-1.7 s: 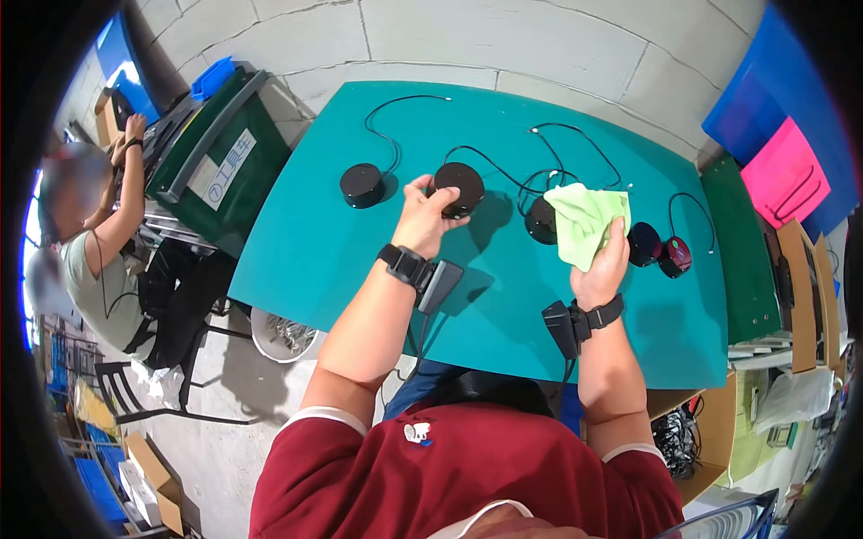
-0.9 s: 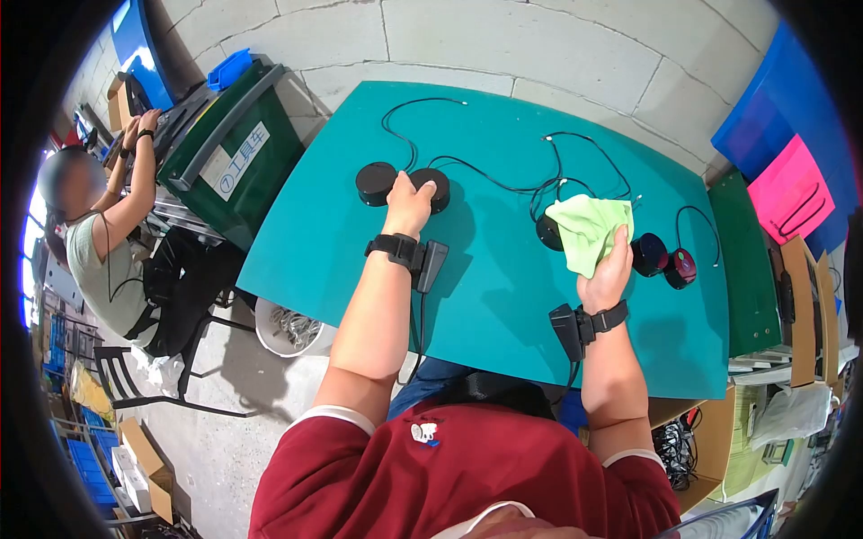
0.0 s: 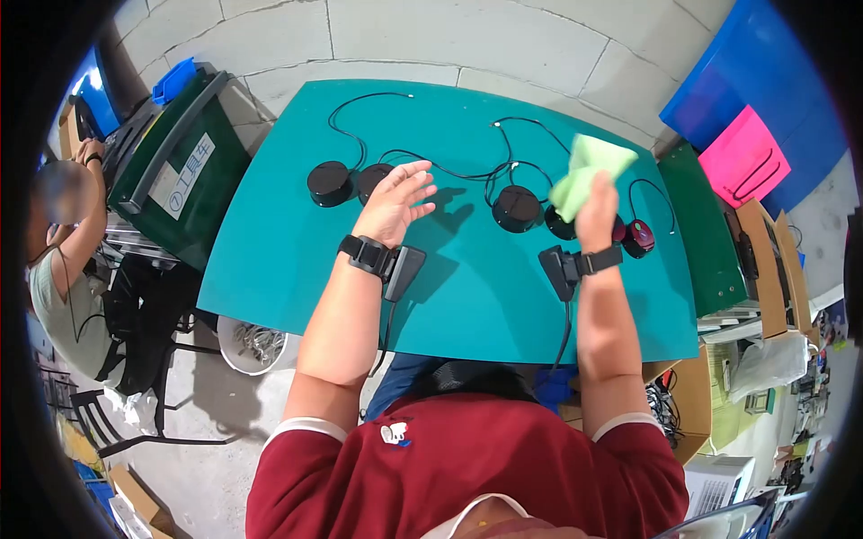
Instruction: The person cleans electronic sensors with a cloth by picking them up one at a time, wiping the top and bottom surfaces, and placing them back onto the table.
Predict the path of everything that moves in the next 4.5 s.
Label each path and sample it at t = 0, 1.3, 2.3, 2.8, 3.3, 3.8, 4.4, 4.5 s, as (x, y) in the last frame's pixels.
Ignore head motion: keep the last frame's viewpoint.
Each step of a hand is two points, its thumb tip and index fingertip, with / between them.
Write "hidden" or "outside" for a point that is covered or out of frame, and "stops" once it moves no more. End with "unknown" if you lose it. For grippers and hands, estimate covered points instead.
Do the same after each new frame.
light green cloth: (589, 171) (495, 216) (512, 196) (531, 213) (532, 218) (526, 232) stops
round black sensor with cable: (516, 209) hidden hidden (508, 217) (518, 218) (511, 227) hidden hidden
left hand: (421, 173)/(427, 167) (394, 107)/(389, 105) (469, 189)/(472, 180) (504, 236)/(507, 208) (513, 226)/(512, 210) (517, 262)/(505, 200) (514, 238)/(506, 210) (510, 226)/(511, 214)
right hand: (601, 168)/(576, 163) (508, 226)/(499, 191) (513, 199)/(514, 168) (543, 205)/(529, 196) (532, 226)/(526, 200) (530, 218)/(517, 201) (523, 230)/(523, 201) (517, 236)/(520, 204)

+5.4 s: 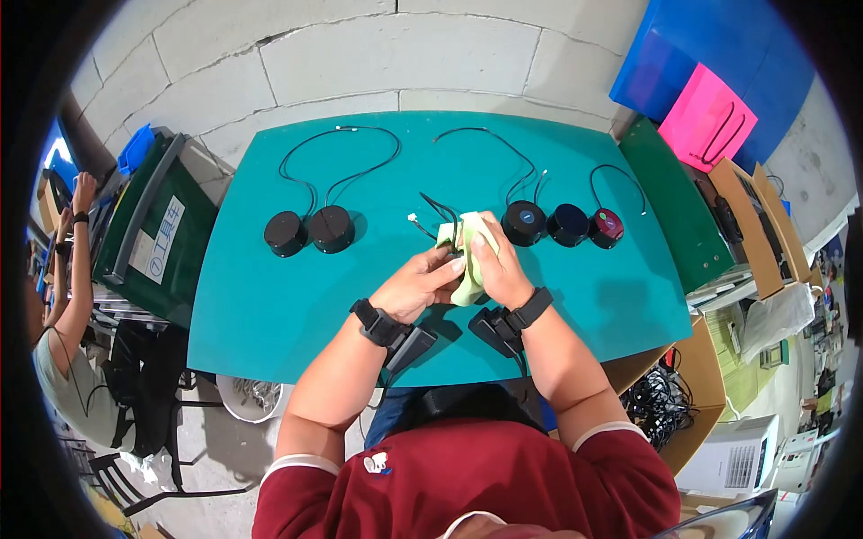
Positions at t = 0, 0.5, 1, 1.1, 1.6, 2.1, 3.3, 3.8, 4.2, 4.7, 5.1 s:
light green cloth: (471, 252) (491, 240) (513, 224) (513, 224) (493, 241) (481, 250) (406, 221) (435, 206) (561, 178) (513, 235) (517, 221)
round black sensor with cable: (456, 257) (469, 262) (456, 233) (459, 236) (454, 247) (448, 259) (375, 223) stops
left hand: (461, 262)/(470, 253) (462, 261)/(473, 238) (420, 223)/(446, 203) (421, 224)/(446, 204) (425, 226)/(441, 226) (448, 250)/(437, 235) (231, 234)/(236, 219) (291, 198)/(303, 188) (411, 237)/(416, 227) (409, 233)/(408, 224) (409, 235)/(409, 225)
right hand: (474, 240)/(459, 230) (490, 217)/(491, 230) (551, 198)/(510, 190) (550, 198)/(510, 190) (508, 207)/(470, 205) (469, 239)/(455, 236) (386, 206)/(392, 216) (433, 181)/(426, 190) (589, 148)/(560, 145) (523, 222)/(520, 196) (509, 217)/(528, 186)

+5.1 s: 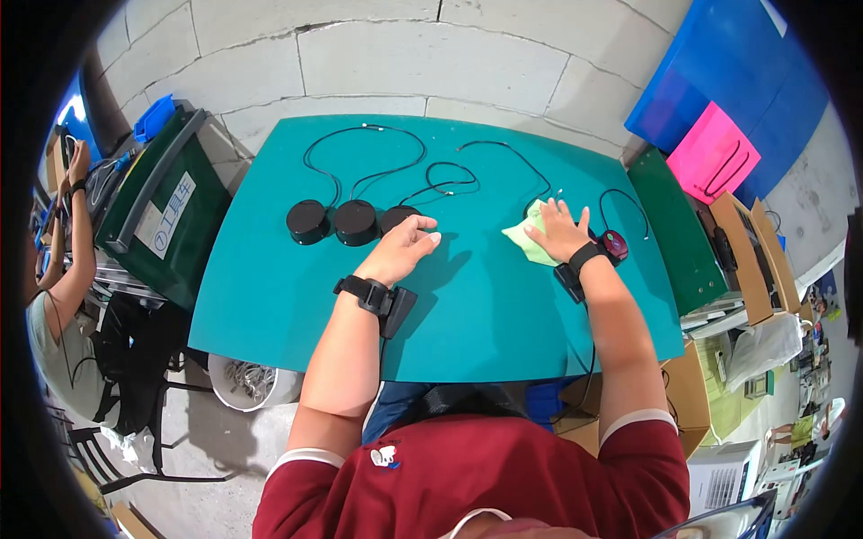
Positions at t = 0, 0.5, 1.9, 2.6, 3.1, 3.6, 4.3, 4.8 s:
light green cloth: (533, 234) (527, 237) (488, 246) (491, 257) (486, 255) (490, 256) (508, 258) (473, 250)
black sensor with blue logo: hidden hidden (483, 271) hidden hidden hidden (495, 253) (489, 254)
left hand: (437, 236)/(434, 227) (463, 243)/(467, 233) (487, 263)/(477, 239) (496, 281)/(482, 226) (481, 259)/(483, 238) (484, 263)/(484, 241) (494, 283)/(484, 222) (483, 267)/(477, 229)
right hand: (527, 230)/(545, 203) (525, 256)/(521, 228) (527, 268)/(484, 225) (494, 252)/(490, 237) (489, 266)/(491, 248) (502, 259)/(493, 249) (521, 229)/(489, 226) (478, 274)/(466, 244)

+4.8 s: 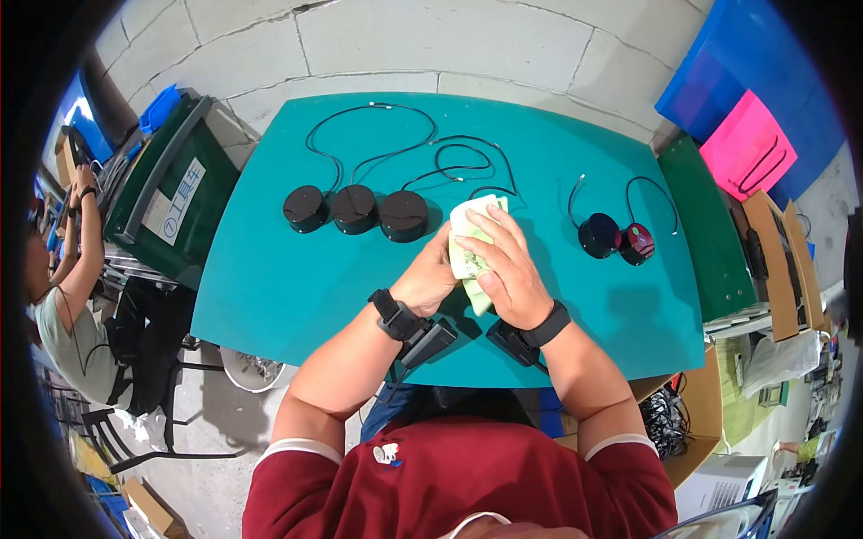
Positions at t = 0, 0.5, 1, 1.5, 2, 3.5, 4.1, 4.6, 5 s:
light green cloth: (473, 247) (501, 249) (493, 238) (528, 233) (504, 248) (483, 235) (665, 210) (594, 242) (599, 223)
black sensor with blue logo: (497, 246) (491, 248) (473, 227) (475, 237) (474, 247) (447, 227) (454, 220) stops
left hand: (486, 264)/(483, 219) (489, 265)/(484, 224) (461, 236)/(475, 199) (426, 204)/(474, 202) (446, 215)/(484, 225) (324, 180)/(336, 165) (464, 246)/(470, 242) (470, 248)/(476, 238) (471, 248)/(477, 238)
right hand: (477, 274)/(466, 239) (516, 241)/(497, 219) (496, 254)/(497, 208) (568, 208)/(517, 189) (520, 236)/(499, 207) (488, 209)/(491, 211) (699, 210)/(681, 190) (616, 217)/(621, 212) (623, 194)/(627, 191)

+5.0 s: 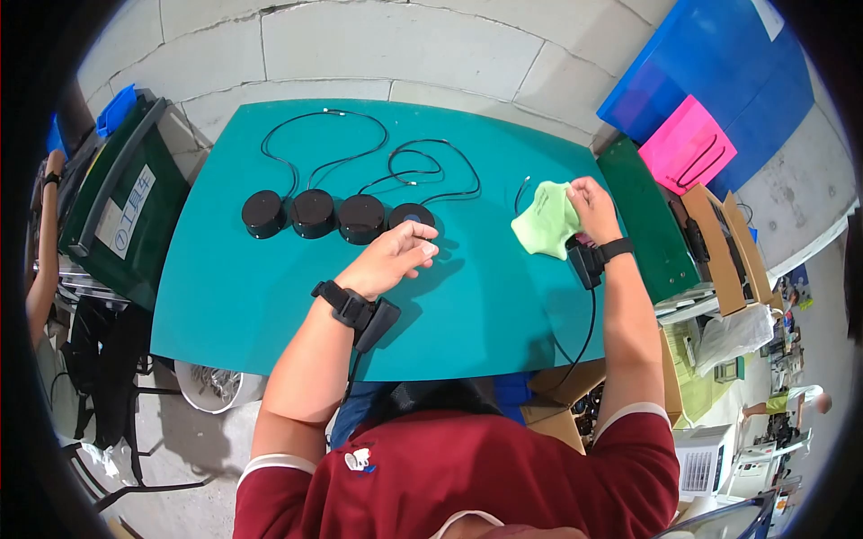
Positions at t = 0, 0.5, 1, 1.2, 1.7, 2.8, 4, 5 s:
light green cloth: (546, 220) (552, 226) (532, 223) (532, 226) (534, 231) (474, 260) (469, 247) (468, 220)
glossy dark round sensor with cable: hidden hidden hidden hidden hidden (476, 227) (455, 253) (457, 234)
right hand: (568, 192)/(571, 190) (580, 194)/(585, 185) (543, 223)/(543, 199) (546, 234)/(546, 212) (546, 246)/(542, 212) (513, 200)/(481, 196) (491, 213)/(462, 217) (479, 191)/(476, 197)

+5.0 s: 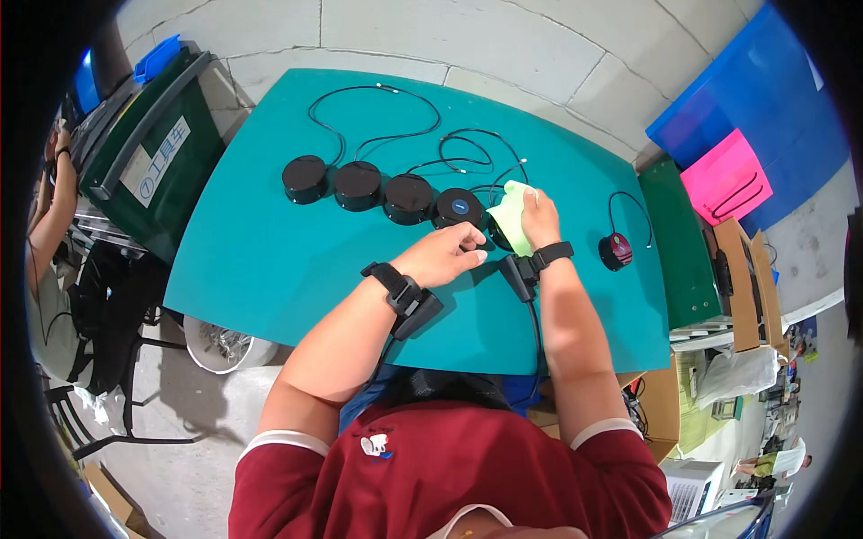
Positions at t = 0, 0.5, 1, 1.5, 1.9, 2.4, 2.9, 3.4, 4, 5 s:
light green cloth: (512, 217) (591, 220) (674, 251) (609, 246) (628, 236) (625, 236) (613, 250) (618, 247) (606, 251) (584, 221)
dark magenta round sensor with cable: (616, 251) (616, 251) (616, 251) (616, 251) (616, 251) (616, 251) (616, 251) (616, 251) hidden (583, 223)
left hand: (483, 255)/(478, 242) (488, 269)/(488, 251) (492, 270)/(491, 250) (488, 270)/(488, 250) (489, 270)/(489, 250) (488, 270)/(488, 250) (488, 271)/(487, 251) (487, 270)/(487, 250) (488, 271)/(487, 250) (498, 239)/(506, 225)
right hand: (528, 189)/(523, 195) (639, 214)/(612, 191) (708, 250)/(688, 220) (627, 237)/(627, 241) (644, 223)/(645, 223) (653, 220)/(657, 215) (613, 261)/(627, 261) (617, 241)/(623, 233) (624, 236)/(628, 226) (611, 219)/(601, 190)

